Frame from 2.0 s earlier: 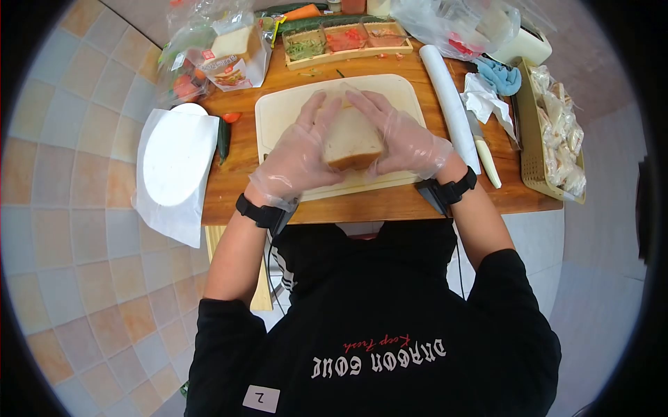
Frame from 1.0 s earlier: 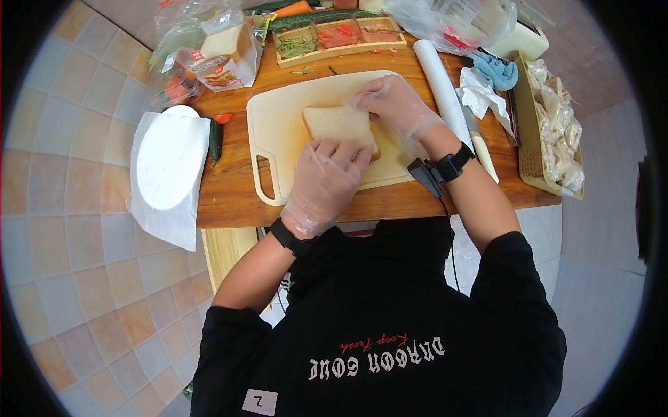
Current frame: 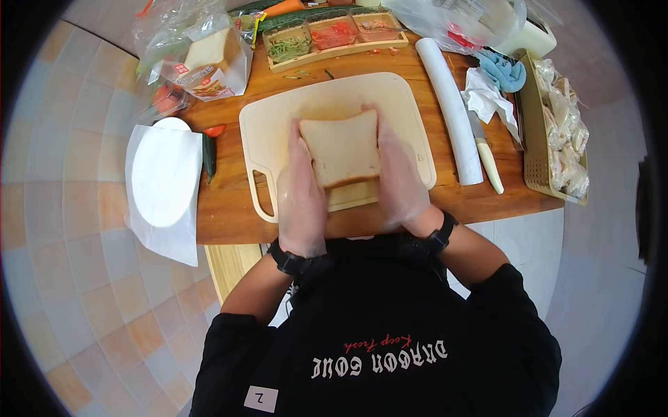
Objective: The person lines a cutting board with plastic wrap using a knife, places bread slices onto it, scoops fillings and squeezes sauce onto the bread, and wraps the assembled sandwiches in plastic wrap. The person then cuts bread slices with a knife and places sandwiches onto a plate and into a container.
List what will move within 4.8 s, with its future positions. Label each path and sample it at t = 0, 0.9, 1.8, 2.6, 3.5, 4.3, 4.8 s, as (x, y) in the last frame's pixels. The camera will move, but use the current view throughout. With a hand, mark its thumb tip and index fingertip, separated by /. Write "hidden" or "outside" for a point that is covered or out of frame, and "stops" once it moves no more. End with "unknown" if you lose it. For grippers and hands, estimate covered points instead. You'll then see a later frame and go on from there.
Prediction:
white bread sandwich: (340, 149) (333, 137) stops
kitchen knife with cream handle: (479, 139) (479, 139) (479, 139) (486, 144) (368, 138) (363, 140) (356, 138)
left hand: (318, 163)/(297, 120) (295, 144)/(286, 104) (323, 179)/(296, 90) (328, 173)/(331, 151) (341, 167)/(340, 156) (343, 171)/(342, 154) (342, 172)/(345, 153)
right hand: (379, 138)/(374, 107) (365, 109)/(364, 92) (361, 156)/(340, 82) (485, 145)/(488, 128) (397, 164)/(379, 132) (392, 167)/(381, 137) (388, 165)/(371, 133)

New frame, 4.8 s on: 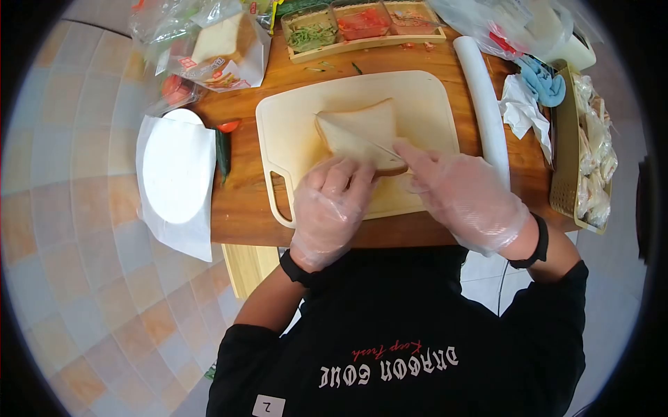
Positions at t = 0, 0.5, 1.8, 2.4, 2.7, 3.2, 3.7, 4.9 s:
kitchen knife with cream handle: (386, 151) (413, 91) (395, 97) (376, 150) (375, 151) (386, 156) (373, 150) (360, 142)
left hand: (368, 184)/(373, 166) (348, 179)/(312, 136) (350, 183)/(299, 130) (360, 181)/(366, 164) stops
right hand: (418, 185)/(403, 147) (427, 128)/(416, 99) (405, 128)/(402, 102) (411, 186)/(392, 149) (408, 188)/(393, 135) (425, 206)/(411, 156) (415, 205)/(397, 149) (401, 184)/(375, 138)

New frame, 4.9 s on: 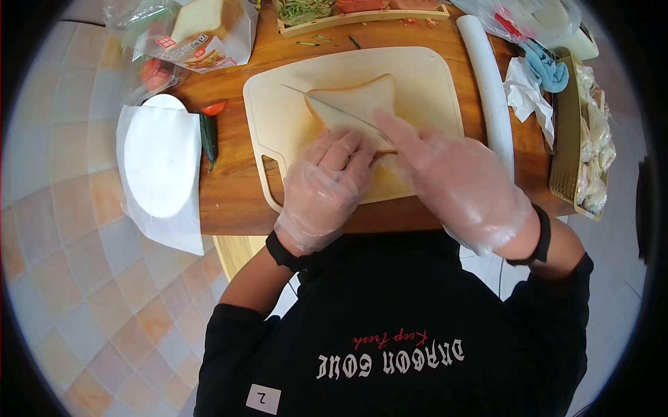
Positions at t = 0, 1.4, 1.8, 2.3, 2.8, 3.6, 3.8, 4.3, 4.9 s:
kitchen knife with cream handle: (365, 123) (374, 126) (391, 139) (395, 144) (397, 144) (385, 137) (392, 144) (376, 131) (401, 151)
left hand: (366, 166)/(371, 149) (365, 164)/(364, 144) (365, 165)/(365, 146) (360, 164)/(366, 150) (366, 162)/(367, 147) (368, 163)/(374, 143) (363, 162)/(370, 142) (357, 161)/(364, 137) (353, 161)/(364, 138)
right hand: (410, 169)/(383, 118) (421, 169)/(391, 119) (437, 192)/(412, 134) (441, 197)/(424, 143) (435, 199)/(422, 145) (423, 188)/(421, 148) (430, 192)/(430, 159) (414, 174)/(410, 149) (439, 198)/(438, 165)

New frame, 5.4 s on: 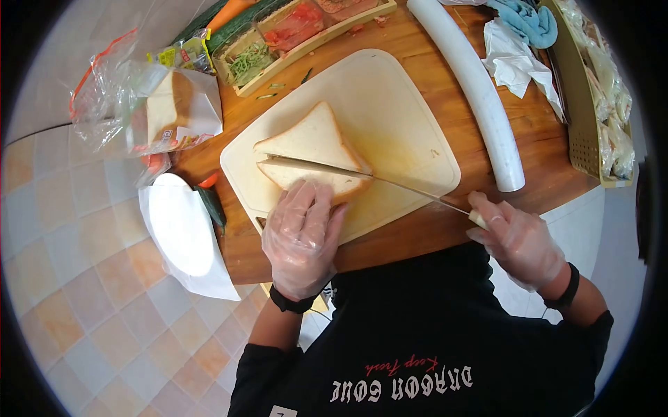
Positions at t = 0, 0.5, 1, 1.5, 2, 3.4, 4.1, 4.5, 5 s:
white bread sandwich: (313, 160) (313, 160) (310, 170) (311, 171) (311, 174) (322, 181) stops
kitchen knife with cream handle: (433, 198) (421, 129) (407, 120) (381, 101) (369, 113) (381, 100) (404, 128) (378, 208) (343, 228)
left hand: (333, 209)/(329, 187) (218, 127)/(259, 112) (233, 157)/(278, 147) (304, 225)/(274, 144) (295, 206)/(280, 147) (339, 220)/(287, 177) (322, 238)/(312, 216) (330, 223)/(320, 209) (316, 227)/(309, 218)
right hand: (478, 233)/(477, 199) (429, 188)/(416, 166) (389, 162)/(384, 152) (369, 134)/(366, 128) (361, 158)/(357, 142) (369, 143)/(361, 127) (417, 175)/(421, 131) (404, 266)/(404, 211) (375, 274)/(361, 225)

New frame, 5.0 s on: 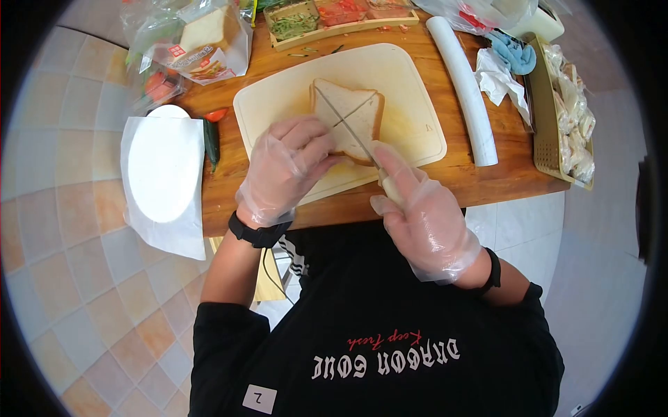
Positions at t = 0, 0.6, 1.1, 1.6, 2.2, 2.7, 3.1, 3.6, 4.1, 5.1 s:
kitchen knife with cream handle: (365, 150) (360, 141) (424, 97) (417, 122) (410, 110) (418, 109) (411, 103) (410, 102) (421, 108) (445, 108)
left hand: (328, 160)/(332, 142) (336, 160)/(340, 141) (353, 166)/(337, 110) (292, 66)/(329, 71) (293, 76)/(330, 84) (284, 71)/(335, 77) (289, 66)/(339, 68) (283, 68)/(339, 66) (292, 138)/(290, 117) (318, 167)/(298, 126)
right hand: (384, 202)/(383, 146) (381, 199)/(380, 145) (418, 123)/(423, 96) (403, 135)/(401, 123) (398, 118)/(394, 109) (403, 119)/(403, 107) (400, 112)/(397, 103) (398, 112)/(394, 104) (409, 120)/(408, 107) (435, 135)/(438, 107)

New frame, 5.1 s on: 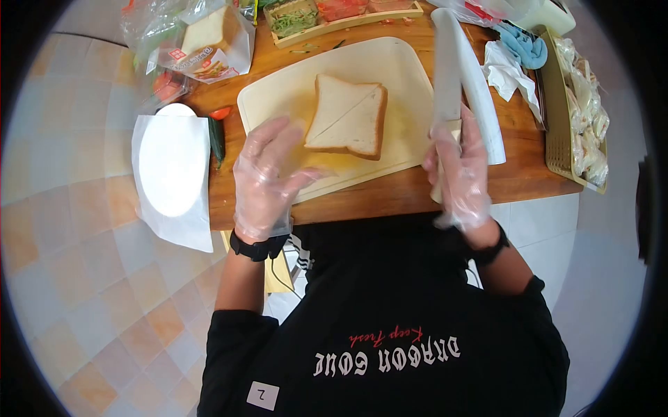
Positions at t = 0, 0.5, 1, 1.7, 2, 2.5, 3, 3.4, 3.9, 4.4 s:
kitchen knife with cream handle: (448, 104) (365, 137) (364, 142) (359, 138) (352, 125) (363, 139) (350, 125) (361, 136) (346, 120) (353, 128)
left hand: (316, 165)/(295, 125) (334, 156)/(335, 139) (335, 153)/(335, 137) (334, 152)/(333, 137) (335, 154)/(337, 139) (334, 152)/(335, 139) (338, 152)/(335, 140) (337, 151)/(335, 138) (338, 152)/(337, 140) (338, 156)/(335, 143)
right hand: (436, 133)/(440, 102) (387, 197)/(380, 141) (385, 202)/(381, 148) (376, 196)/(370, 144) (374, 183)/(367, 134) (383, 186)/(375, 139) (378, 186)/(363, 128) (385, 190)/(375, 143) (372, 173)/(356, 122) (381, 179)/(365, 127)

